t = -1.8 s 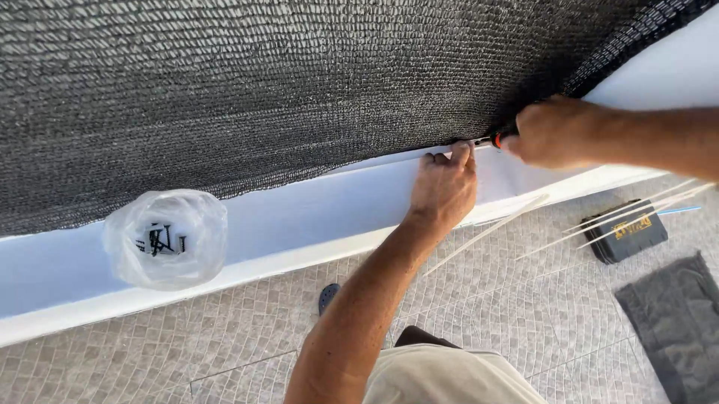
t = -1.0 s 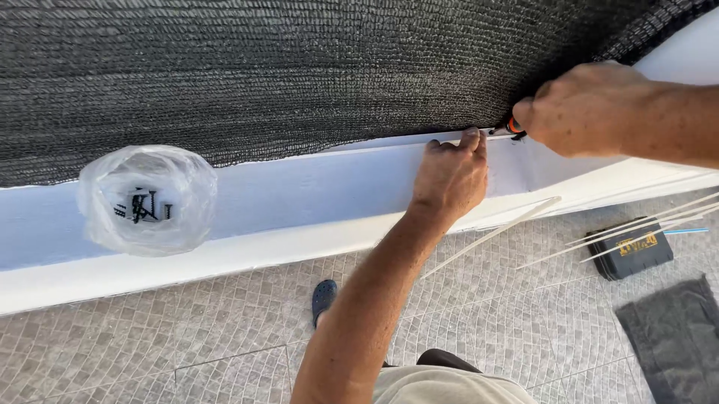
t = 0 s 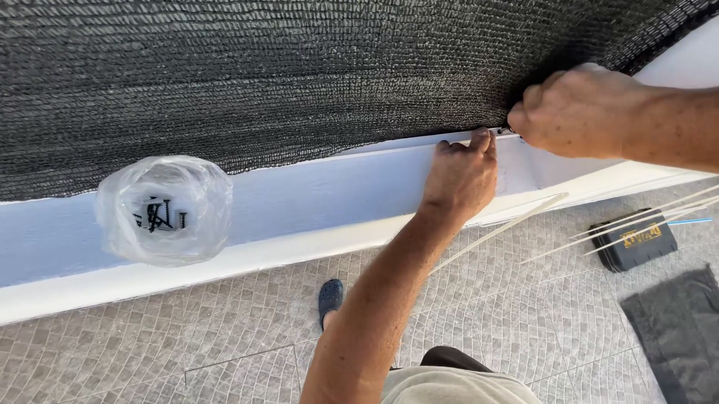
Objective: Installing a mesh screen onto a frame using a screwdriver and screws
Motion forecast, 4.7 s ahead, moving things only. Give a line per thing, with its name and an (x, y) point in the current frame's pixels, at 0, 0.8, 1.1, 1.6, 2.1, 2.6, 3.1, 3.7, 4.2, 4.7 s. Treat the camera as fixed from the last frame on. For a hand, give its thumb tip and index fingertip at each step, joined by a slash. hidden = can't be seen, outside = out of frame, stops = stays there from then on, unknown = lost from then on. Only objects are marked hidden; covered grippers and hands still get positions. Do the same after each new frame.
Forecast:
orange and black screwdriver: (513, 127) (526, 121) (519, 129) (517, 127) (526, 124) (522, 133) (536, 243) (414, 311) (199, 346) (19, 280)
clear plastic bag of screws: (164, 210) (164, 210) (164, 210) (164, 210) (164, 210) (164, 210) (164, 210) (164, 210) (164, 210) (58, 219)
left hand: (485, 169)/(489, 132) (486, 166)/(492, 130) (486, 164)/(491, 130) (490, 165)/(494, 128) (488, 165)/(494, 130) (485, 171)/(487, 136) (458, 239)/(464, 232) (406, 390)/(398, 369) (229, 339)/(229, 328) (57, 269)/(8, 237)
right hand: (553, 116)/(552, 122) (525, 119)/(562, 123) (557, 129)/(553, 131) (549, 123)/(550, 125) (520, 122)/(564, 129) (548, 148)/(571, 157) (551, 248)/(518, 238) (430, 330)/(410, 307) (285, 344)/(279, 274) (77, 260)/(65, 227)

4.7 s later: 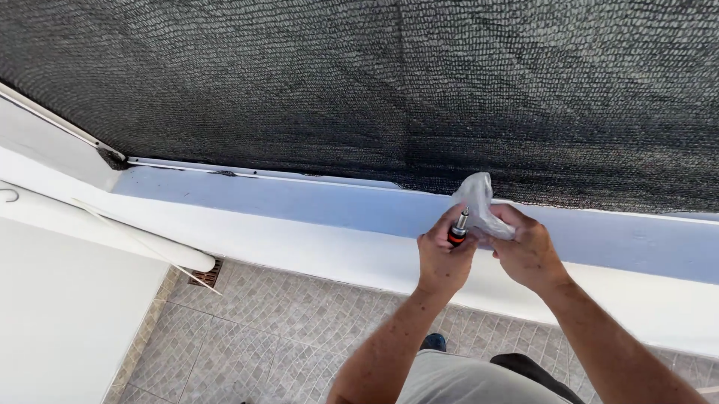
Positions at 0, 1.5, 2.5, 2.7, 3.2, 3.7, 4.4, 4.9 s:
orange and black screwdriver: (457, 232) (307, 164) (299, 157) stops
clear plastic bag of screws: (481, 206) (351, 173) stops
black mesh screen: (393, 95) (393, 95) (448, 95) (459, 90) (500, 89) (507, 108) (488, 89) (453, 92)
left hand: (476, 235)/(465, 207) (306, 169)/(314, 159) (443, 204)/(446, 204) (496, 185)/(497, 187) (511, 185)/(509, 183) (517, 187)/(516, 178) (490, 196)/(499, 193) (460, 189)/(471, 187)
right hand: (482, 235)/(482, 213) (436, 216)/(433, 199) (531, 209)/(534, 204) (551, 213)/(550, 209) (566, 220)/(568, 214) (576, 217)/(581, 203) (590, 213)/(575, 214) (602, 213)/(578, 207)

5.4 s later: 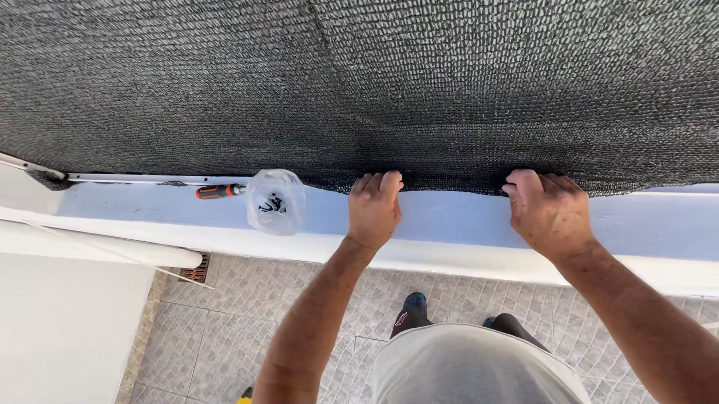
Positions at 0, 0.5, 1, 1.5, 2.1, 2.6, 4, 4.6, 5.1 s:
black mesh screen: (371, 95) (378, 96) (382, 97) (384, 96) (389, 98) (388, 101) (412, 98) (424, 98) (421, 93)
long white fastening strip: (309, 187) (309, 187) (309, 187) (309, 187) (309, 187) (309, 187) (484, 188) (488, 186) (489, 184)
left hand: (392, 181)/(396, 185) (397, 188)/(401, 189) (412, 197)/(403, 188) (408, 189)/(409, 195) (418, 183)/(419, 182) (442, 192)/(444, 189) (467, 192)/(472, 183) (478, 192)/(478, 178) (483, 193)/(483, 180)
right hand: (510, 180)/(513, 184) (518, 189)/(505, 191) (498, 195)/(504, 188) (507, 186)/(507, 196) (511, 181)/(509, 189) (515, 182)/(509, 185) (500, 194)/(494, 186) (496, 195)/(494, 187) (496, 199)/(495, 187)

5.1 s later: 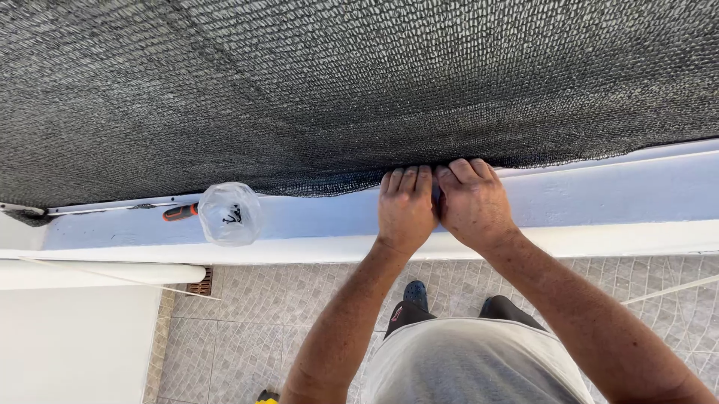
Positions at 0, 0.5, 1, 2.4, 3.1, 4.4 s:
black mesh screen: (354, 92) (358, 90) (358, 91) (324, 90) (312, 106) (321, 89)
long white fastening strip: (435, 174) (437, 175) (438, 177) (408, 190) (411, 190) (404, 186)
left hand: (427, 184)/(425, 171) (431, 191)/(428, 182) (427, 191)/(425, 181) (416, 200)/(417, 190) (436, 208)/(437, 186) (365, 188)/(371, 175)

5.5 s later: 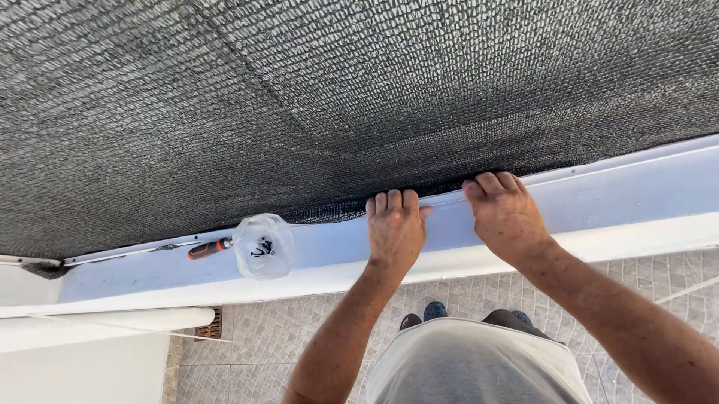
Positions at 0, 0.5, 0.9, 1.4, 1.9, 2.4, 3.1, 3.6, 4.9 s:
black mesh screen: (348, 103) (346, 101) (335, 102) (333, 105) (329, 108) (334, 110) (331, 126) (329, 129) (375, 165)
long white fastening strip: (440, 199) (438, 202) (428, 203) (420, 202) (418, 205) (421, 205) (423, 207) (426, 207) (475, 201)
left hand: (430, 208)/(405, 198) (425, 212)/(406, 200) (425, 209)/(407, 199) (416, 205)/(403, 200) (408, 206)/(404, 201) (413, 211)/(406, 206) (410, 208)/(407, 213) (437, 224)/(429, 227) (452, 224)/(454, 213)
right hand: (479, 197)/(471, 189) (465, 201)/(464, 196) (449, 202)/(443, 196) (428, 207)/(429, 202) (424, 204)/(430, 204) (437, 207)/(440, 209) (445, 209)/(441, 205) (445, 206)/(416, 207) (396, 223)/(431, 226)

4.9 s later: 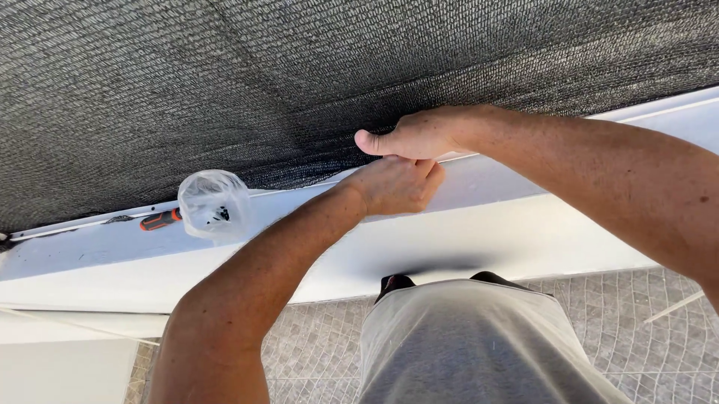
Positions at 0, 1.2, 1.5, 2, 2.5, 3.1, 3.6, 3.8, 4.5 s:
black mesh screen: (326, 81) (315, 56) (313, 53) (318, 54) (331, 67) (340, 81) (339, 70) (334, 69) (325, 57)
long white fastening strip: (447, 158) (352, 169) (348, 171) (348, 172) (372, 164) (353, 167) stops
left hand: (423, 185)/(426, 173) (437, 174)/(439, 163) (430, 178)/(434, 169) (399, 174)/(397, 185) (399, 180)/(400, 184) (396, 179)/(403, 185) (401, 166)/(404, 172) (400, 160)/(402, 170) (403, 166)/(404, 172)

